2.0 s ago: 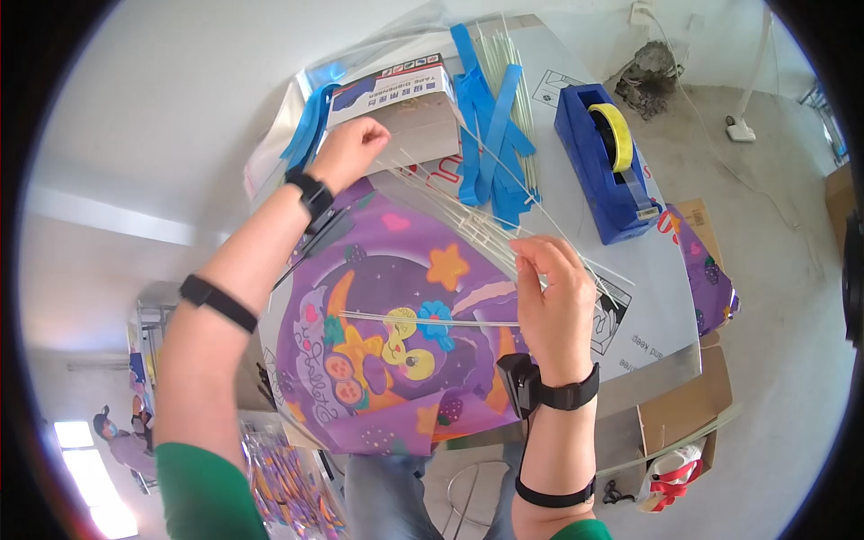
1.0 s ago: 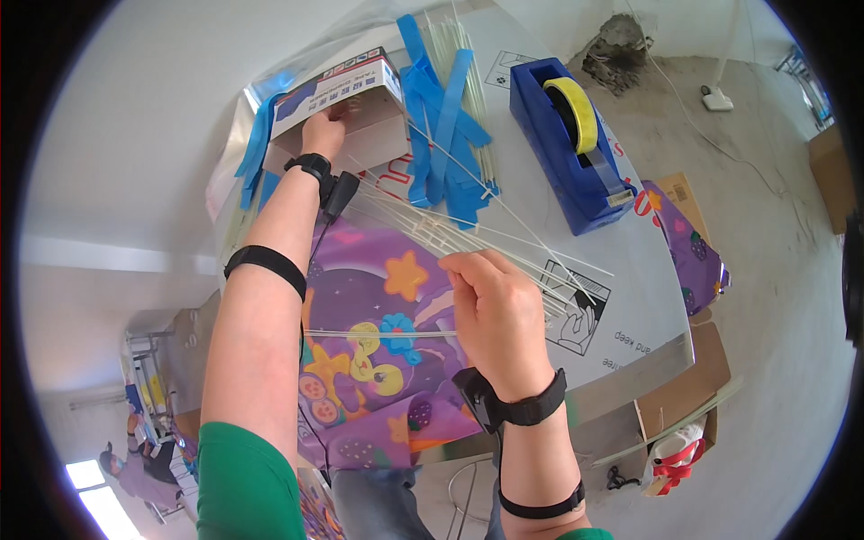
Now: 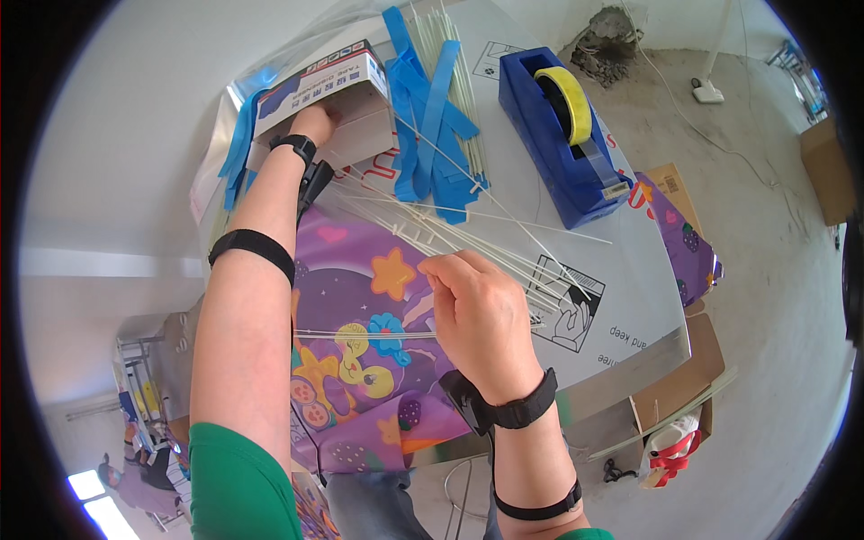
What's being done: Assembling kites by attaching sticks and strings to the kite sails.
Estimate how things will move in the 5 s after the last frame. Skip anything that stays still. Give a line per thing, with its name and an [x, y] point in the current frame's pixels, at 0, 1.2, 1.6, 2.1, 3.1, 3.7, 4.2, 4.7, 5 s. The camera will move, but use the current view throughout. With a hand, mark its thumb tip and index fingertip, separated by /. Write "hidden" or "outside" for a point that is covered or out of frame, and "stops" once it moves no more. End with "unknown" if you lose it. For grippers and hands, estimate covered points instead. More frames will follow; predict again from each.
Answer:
thin white kite stick: hidden hidden hidden hidden hidden [371, 330] [382, 312] [354, 306] [343, 313]
left hand: [335, 117]/[336, 114] [321, 121]/[331, 107] [321, 123]/[332, 108] [325, 125]/[328, 120] [325, 310]/[345, 287] [281, 327]/[286, 316] [274, 325]/[279, 309] [277, 319]/[279, 296] [276, 318]/[274, 301]
right hand: [445, 290]/[435, 273] [493, 230]/[455, 232] [497, 230]/[460, 231] [493, 232]/[460, 233] [417, 265]/[375, 270] [418, 322]/[418, 313] [423, 316]/[423, 313] [417, 311]/[406, 306] [422, 311]/[412, 307]

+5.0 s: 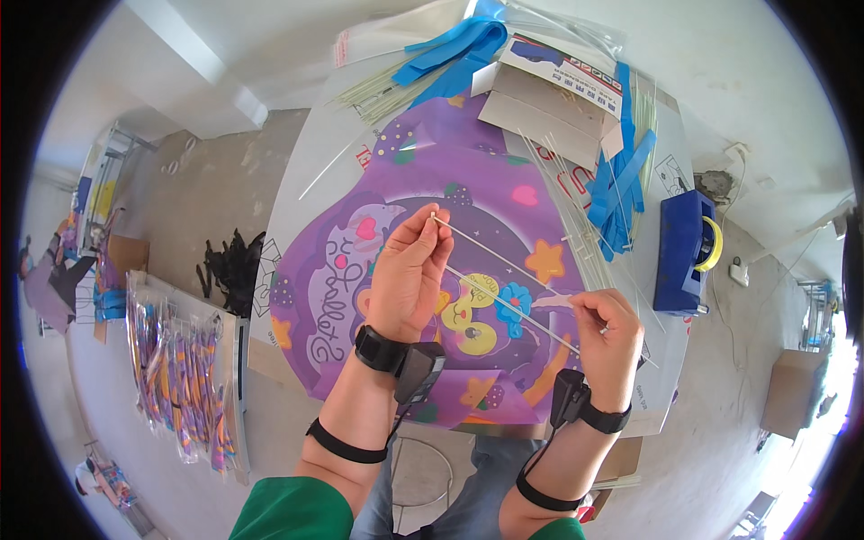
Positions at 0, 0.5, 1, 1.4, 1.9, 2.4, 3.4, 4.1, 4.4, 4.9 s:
thin white kite stick: [520, 269] [519, 266] [519, 267] [519, 268] [518, 268] [514, 264] [519, 266] [525, 281] [502, 262] hidden
small white plastic connector: [433, 215] [434, 211] [436, 213] [435, 215] [434, 215] [428, 211] [434, 219] [497, 257] [515, 271] hidden
left hand: [429, 224]/[434, 207] [426, 222]/[433, 215] [426, 224]/[432, 215] [427, 224]/[431, 215] [424, 223]/[430, 217] [424, 222]/[422, 215] [431, 224]/[426, 211] [486, 261]/[486, 263] [510, 273]/[510, 277] [459, 244]/[469, 230]
right hand: [581, 307]/[580, 300] [581, 306]/[579, 298] [581, 305]/[579, 298] [581, 305]/[579, 298] [580, 305]/[579, 299] [581, 308]/[579, 299] [577, 307]/[575, 295] [556, 306]/[549, 296] [552, 300]/[551, 292] [610, 296]/[610, 282]

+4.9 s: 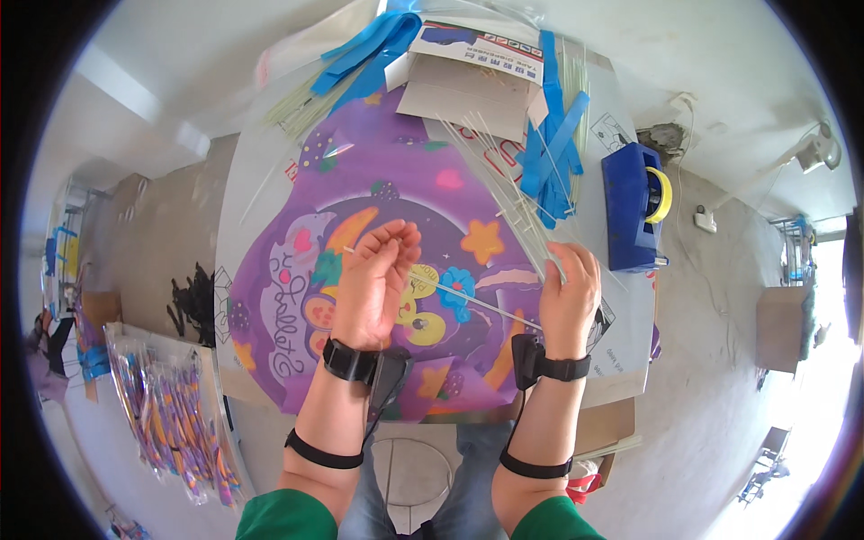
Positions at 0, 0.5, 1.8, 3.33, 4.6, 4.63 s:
thin white kite stick: hidden [447, 287] [455, 244] [457, 239] [457, 248] [457, 248]
left hand: [392, 239]/[401, 223] [360, 228]/[367, 213] [351, 226]/[361, 218] [364, 228]/[365, 217] stops
right hand: [559, 265]/[556, 250] [478, 297]/[485, 293] [532, 276]/[526, 270] stops

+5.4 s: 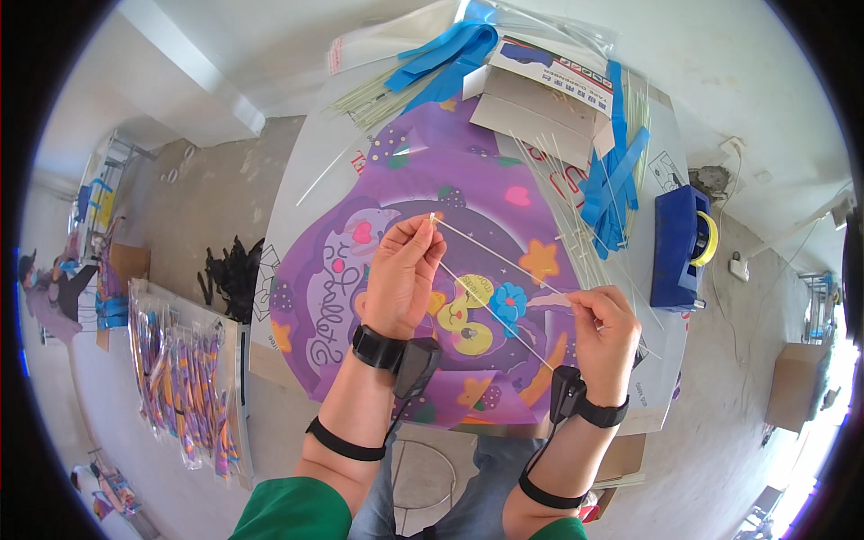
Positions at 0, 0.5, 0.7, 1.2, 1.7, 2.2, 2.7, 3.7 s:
small white plastic connector: [432, 217] [431, 218] [431, 218] [431, 219] [444, 223] [513, 271] hidden hidden
right hand: [582, 305]/[577, 297] [583, 305]/[578, 297] [584, 307]/[580, 298] [589, 323]/[582, 311] [570, 313]/[564, 303] [540, 297]/[539, 284] [614, 292]/[615, 280] [506, 322]/[509, 319]

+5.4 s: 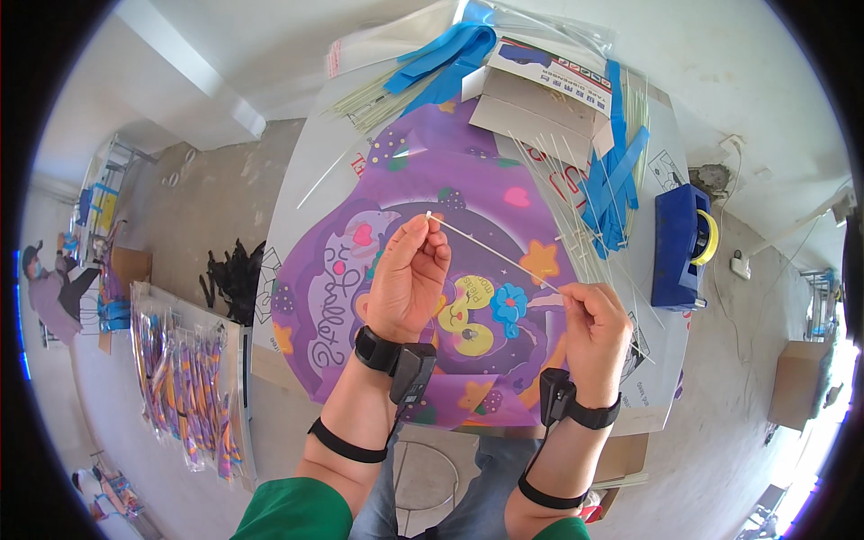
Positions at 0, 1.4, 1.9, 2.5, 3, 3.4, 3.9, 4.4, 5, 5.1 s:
thin white kite stick: [516, 265] [525, 278] [533, 278] [646, 266] hidden hidden hidden hidden hidden hidden
thin white kite stick: hidden hidden hidden hidden hidden hidden [645, 158] [681, 217] [685, 226] [682, 225]
small white plastic connector: [428, 215] [486, 253] [503, 265] hidden hidden hidden hidden hidden hidden hidden
left hand: [416, 224]/[423, 220] [477, 258]/[476, 257] [493, 270]/[495, 269] [530, 277]/[525, 274] [612, 235]/[606, 220] [606, 233]/[596, 221] [620, 223]/[605, 225] [601, 320]/[592, 315] [540, 110]/[546, 105] [541, 110]/[549, 106]
right hand: [571, 296]/[569, 291] [558, 304]/[555, 292] [563, 307]/[564, 296] [646, 306]/[649, 294] [658, 313]/[658, 306] [657, 313]/[656, 306] [654, 310]/[654, 303] [634, 298]/[633, 283] [641, 293]/[637, 283] [639, 292]/[636, 282]

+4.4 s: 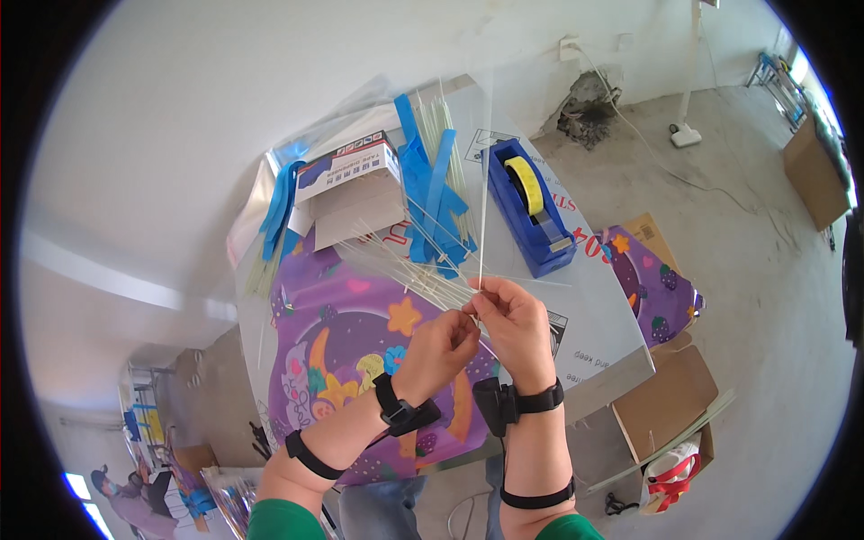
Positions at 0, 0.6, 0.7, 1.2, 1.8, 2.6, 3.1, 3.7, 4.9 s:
thin white kite stick: [485, 189] [488, 195] [485, 197] [468, 209] [462, 229] [407, 258] [366, 303] [351, 340] [348, 336]
small white plastic connector: hidden hidden hidden hidden hidden hidden [304, 344] [278, 347] [278, 347]
left hand: [474, 331]/[468, 331] [367, 192]/[373, 182] [369, 190]/[377, 179] [365, 185]/[370, 179] [361, 183]/[361, 179] [295, 350]/[300, 341] [305, 351]/[304, 334] [278, 355]/[276, 338] [277, 352]/[276, 337]
right hand: [480, 297]/[477, 283] [485, 287]/[480, 280] [483, 287]/[479, 280] [470, 292]/[469, 284] [469, 294]/[467, 286] [464, 299]/[453, 283] [449, 320]/[437, 313] [446, 331]/[435, 328] [451, 324]/[436, 321]

